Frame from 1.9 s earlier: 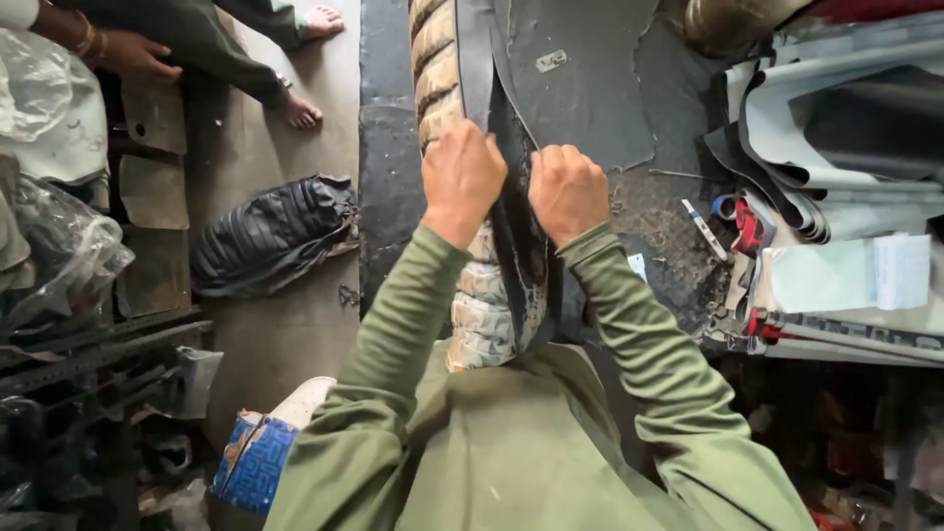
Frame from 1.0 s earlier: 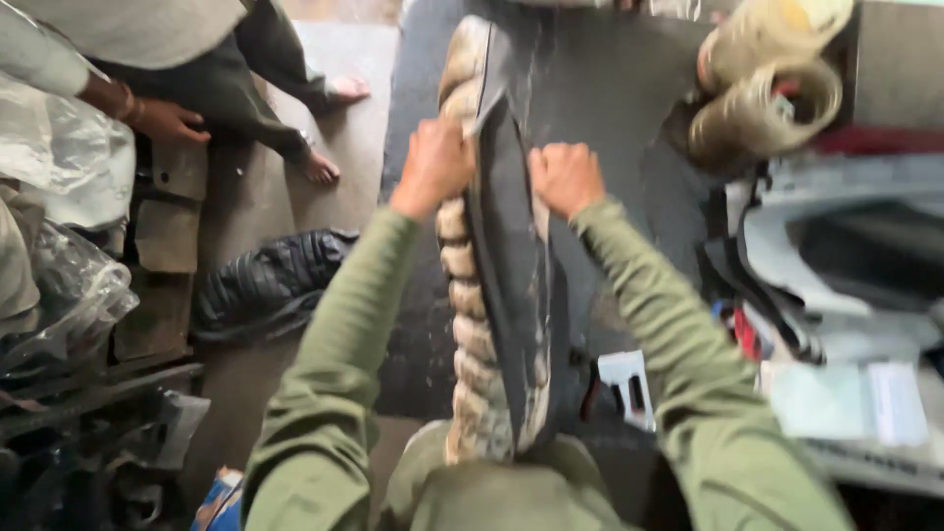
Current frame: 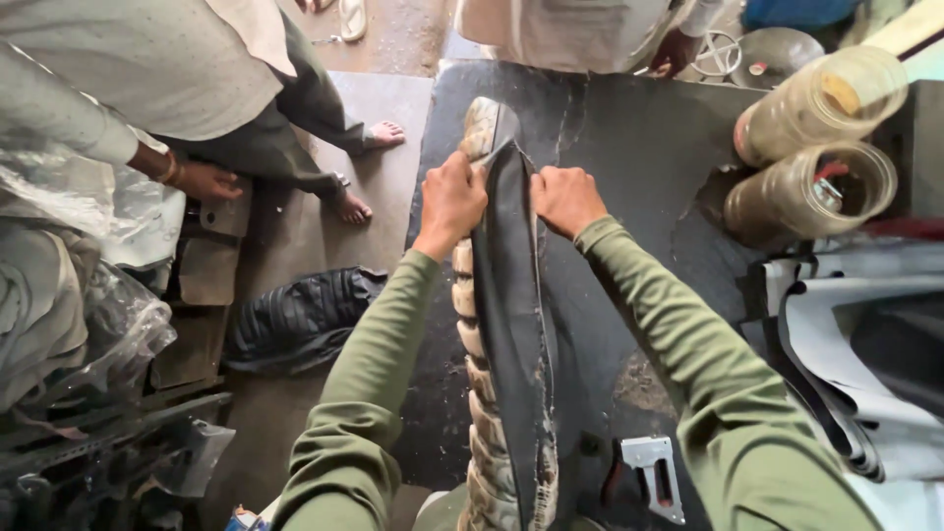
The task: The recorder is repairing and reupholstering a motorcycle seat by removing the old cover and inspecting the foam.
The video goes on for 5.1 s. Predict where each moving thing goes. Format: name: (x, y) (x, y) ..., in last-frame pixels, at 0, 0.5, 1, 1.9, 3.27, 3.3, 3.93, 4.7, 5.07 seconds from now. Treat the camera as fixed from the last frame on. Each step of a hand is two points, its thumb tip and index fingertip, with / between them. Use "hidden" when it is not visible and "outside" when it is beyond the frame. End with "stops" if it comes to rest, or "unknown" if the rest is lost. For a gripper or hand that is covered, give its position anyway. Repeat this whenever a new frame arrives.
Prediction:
motorcycle seat with ribbed camouflage cover: (501, 310) (503, 304) (503, 296) (502, 282) (501, 333) (501, 336) (516, 376) (532, 355) (523, 411)
left hand: (481, 166)/(466, 176) (494, 133)/(487, 131) (490, 125)/(470, 128) (475, 157)/(465, 131) (526, 479)/(518, 440) (528, 481)/(518, 438) (479, 432)/(453, 436) outside/(511, 487) outside/(473, 500)
right hand: (534, 175)/(545, 188) (505, 140)/(520, 154) (496, 126)/(518, 143) (514, 145)/(524, 147) (558, 475)/(557, 437) (557, 474)/(559, 437) (597, 433)/(621, 448) outside/(579, 509) outside

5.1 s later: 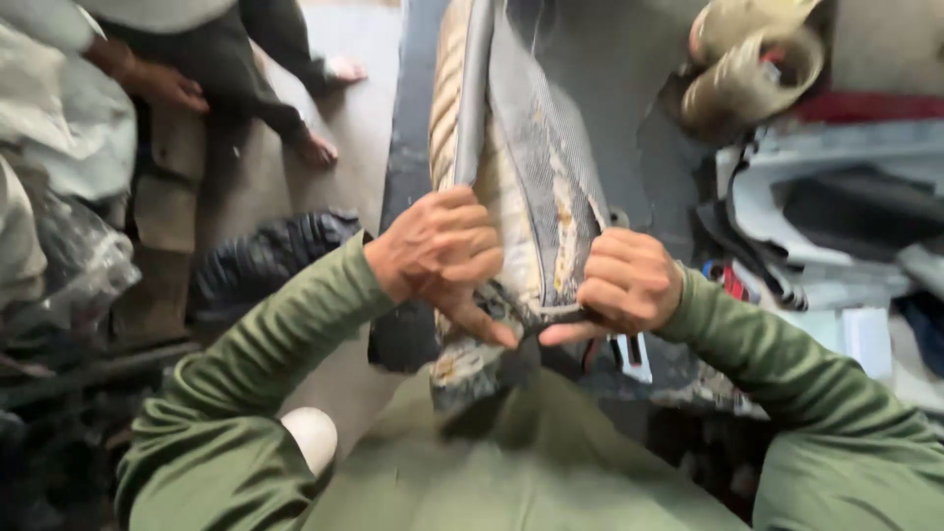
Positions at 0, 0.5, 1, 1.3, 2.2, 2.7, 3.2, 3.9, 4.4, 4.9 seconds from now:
motorcycle seat with ribbed camouflage cover: (509, 184) (490, 210) (441, 180) (420, 177) (474, 245) (473, 254) (491, 246) (488, 249) (445, 254) (468, 245)
left hand: (509, 347)/(463, 270) (465, 208)/(438, 224) (349, 73)/(346, 84) (318, 74)/(330, 95) (369, 308)/(380, 307) (384, 242)/(388, 248) (379, 235)/(382, 250) (379, 235)/(384, 244) (353, 271)/(365, 264) (364, 255)/(394, 265)
right hand: (543, 336)/(604, 299) (575, 278)/(595, 312) (492, 218)/(511, 254) (430, 186)/(462, 216) (339, 301)/(336, 286) (381, 310)/(361, 293) (369, 296)/(363, 283) (358, 307)/(368, 285) (360, 304)/(346, 285) (357, 292)/(342, 277)

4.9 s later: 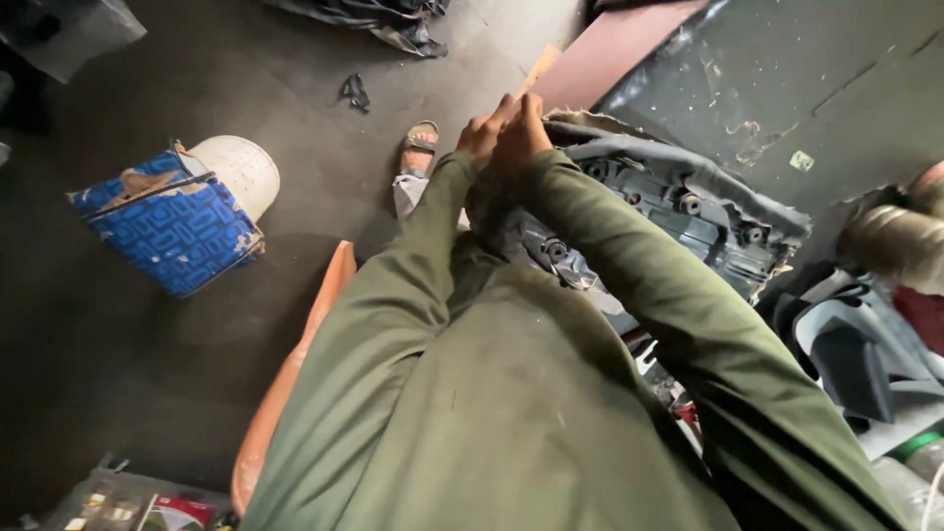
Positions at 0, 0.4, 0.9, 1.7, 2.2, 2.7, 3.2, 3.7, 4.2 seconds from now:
motorcycle seat with ribbed camouflage cover: (642, 214) (613, 244) (602, 276) (594, 268) (615, 262) (609, 240) (633, 260) (608, 246) (614, 255)
torn grey strip of seat cover: hidden hidden hidden hidden hidden hidden hidden (517, 168) (547, 226)
left hand: (509, 101)/(511, 132) (530, 107)/(522, 131) (523, 136)/(524, 117) (490, 127)/(478, 139) (481, 143)/(474, 148) (471, 118)/(456, 132) (552, 188)/(536, 194) (479, 150)/(470, 139) (478, 138)/(477, 141)
right hand: (511, 158)/(511, 128) (518, 160)/(505, 122) (529, 197)/(532, 169) (513, 203)/(521, 194) (508, 241)/(522, 238) (747, 321)/(748, 338) (585, 199)/(552, 215) (514, 186)/(531, 199) (541, 244)/(544, 263)

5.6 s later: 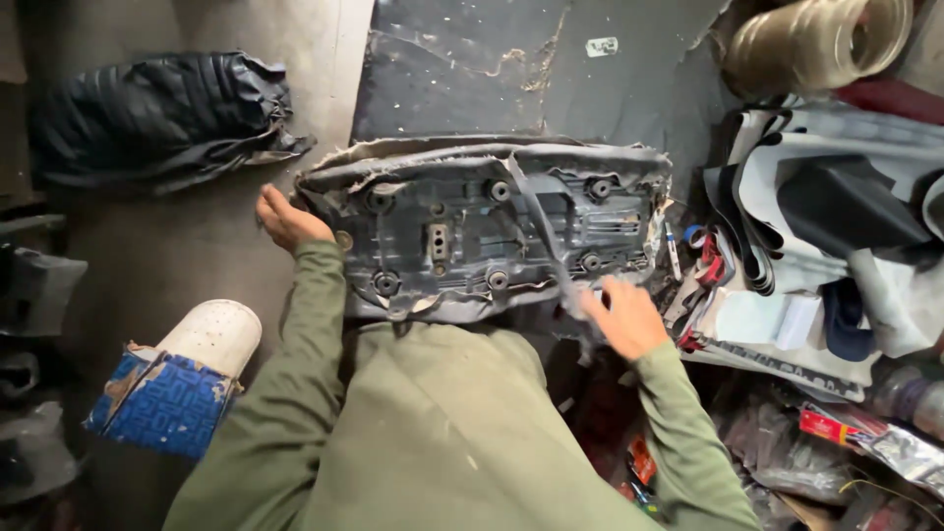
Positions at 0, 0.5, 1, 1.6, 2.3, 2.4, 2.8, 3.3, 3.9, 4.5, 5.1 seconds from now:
motorcycle seat with ribbed camouflage cover: (484, 233) (544, 221) (571, 223) (563, 218) (599, 171) (603, 166) (505, 181) (544, 188) (568, 176) (535, 156) (535, 179)
white and blue craft knife: (673, 251) (673, 251) (673, 251) (673, 251) (673, 251) (673, 251) (673, 251) (673, 251) (690, 192) (627, 235) (609, 243)
silver staple gun with red handle: (607, 289) (607, 289) (607, 289) (607, 289) (607, 289) (607, 289) (616, 263) (629, 228) (632, 250) stops
torn grey strip of seat cover: (549, 243) (526, 170) (769, 302) (741, 223) (710, 134) (710, 134) (710, 134) (710, 134) (710, 134) (710, 134) hidden
left hand: (273, 184)/(277, 183) (468, 133)/(408, 158) (469, 138)/(415, 156) (452, 160)/(414, 153) (357, 194)/(359, 187) (329, 191)/(341, 172) (335, 212)/(314, 203) (600, 264)/(632, 237) (621, 233)/(636, 213) (606, 229)/(613, 213) (579, 252)/(603, 237)
right hand: (584, 297)/(603, 279) (546, 156)/(544, 171) (777, 269)/(771, 259) outside (828, 177)/(819, 165) (847, 226)/(826, 219) (703, 257)/(711, 234) (674, 232)/(683, 219) (726, 229)/(743, 215) (679, 253)/(674, 254) (656, 267)/(651, 256)

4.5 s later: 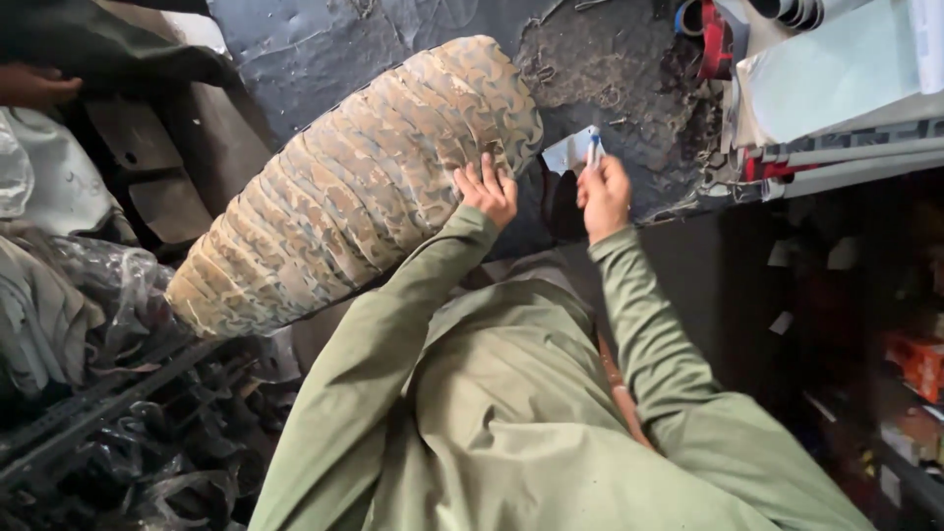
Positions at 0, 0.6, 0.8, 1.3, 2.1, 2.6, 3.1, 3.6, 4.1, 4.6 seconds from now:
motorcycle seat with ribbed camouflage cover: (361, 184) (359, 208) (358, 211) (309, 251) (298, 263) (273, 263) (261, 268) (262, 262) (263, 257) (256, 263)
white and blue craft knife: (593, 152) (544, 199) (495, 235) (289, 374) (291, 325) (239, 316) (259, 315) (237, 360) (245, 360) (221, 370)
left hand: (502, 186)/(497, 167) (464, 233)/(473, 207) (408, 280)/(414, 249) (319, 284)/(327, 274) (330, 324)/(324, 299) (311, 326)/(304, 310) (301, 327)/(295, 309) (303, 323)/(297, 308) (300, 327)/(293, 311) (297, 332)/(285, 324)
right hand: (589, 161)/(587, 165) (549, 201)/(542, 191) (519, 228)/(515, 215) (390, 333)/(359, 323) (355, 294)/(363, 294) (308, 287)/(306, 267) (321, 289)/(331, 278) (310, 334)/(319, 321) (324, 347)/(324, 326) (305, 350)/(305, 323)

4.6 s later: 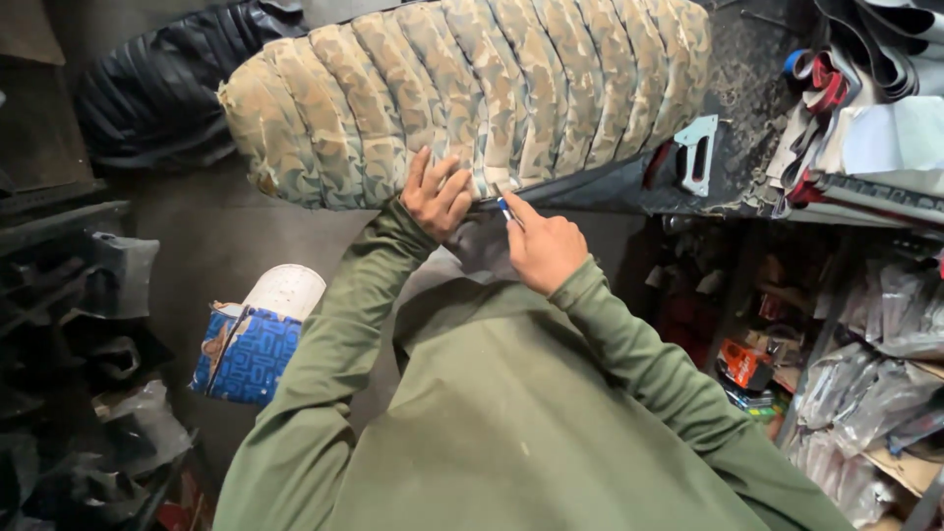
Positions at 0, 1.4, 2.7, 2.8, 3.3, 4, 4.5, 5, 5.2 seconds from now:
motorcycle seat with ribbed camouflage cover: (469, 100) (475, 120) (455, 133) (455, 135) (443, 133) (456, 124) stops
white and blue craft knife: (506, 211) (501, 218) (476, 223) (474, 223) (478, 237) (483, 255) (480, 227) hidden hidden
left hand: (475, 207)/(462, 192) (462, 196)/(465, 187) (436, 214)/(456, 183) (436, 216)/(454, 186) (434, 210)/(446, 181) (429, 198)/(431, 179) (431, 197)/(444, 181) (432, 190)/(436, 178) (431, 184)/(437, 177)
right hand: (512, 228)/(508, 198) (509, 240)/(504, 208) (484, 238)/(481, 217) (480, 234)/(476, 219) (469, 245)/(466, 222) (482, 273)/(491, 246) (482, 252)/(483, 224) (469, 231)/(467, 202) (462, 236)/(462, 206)

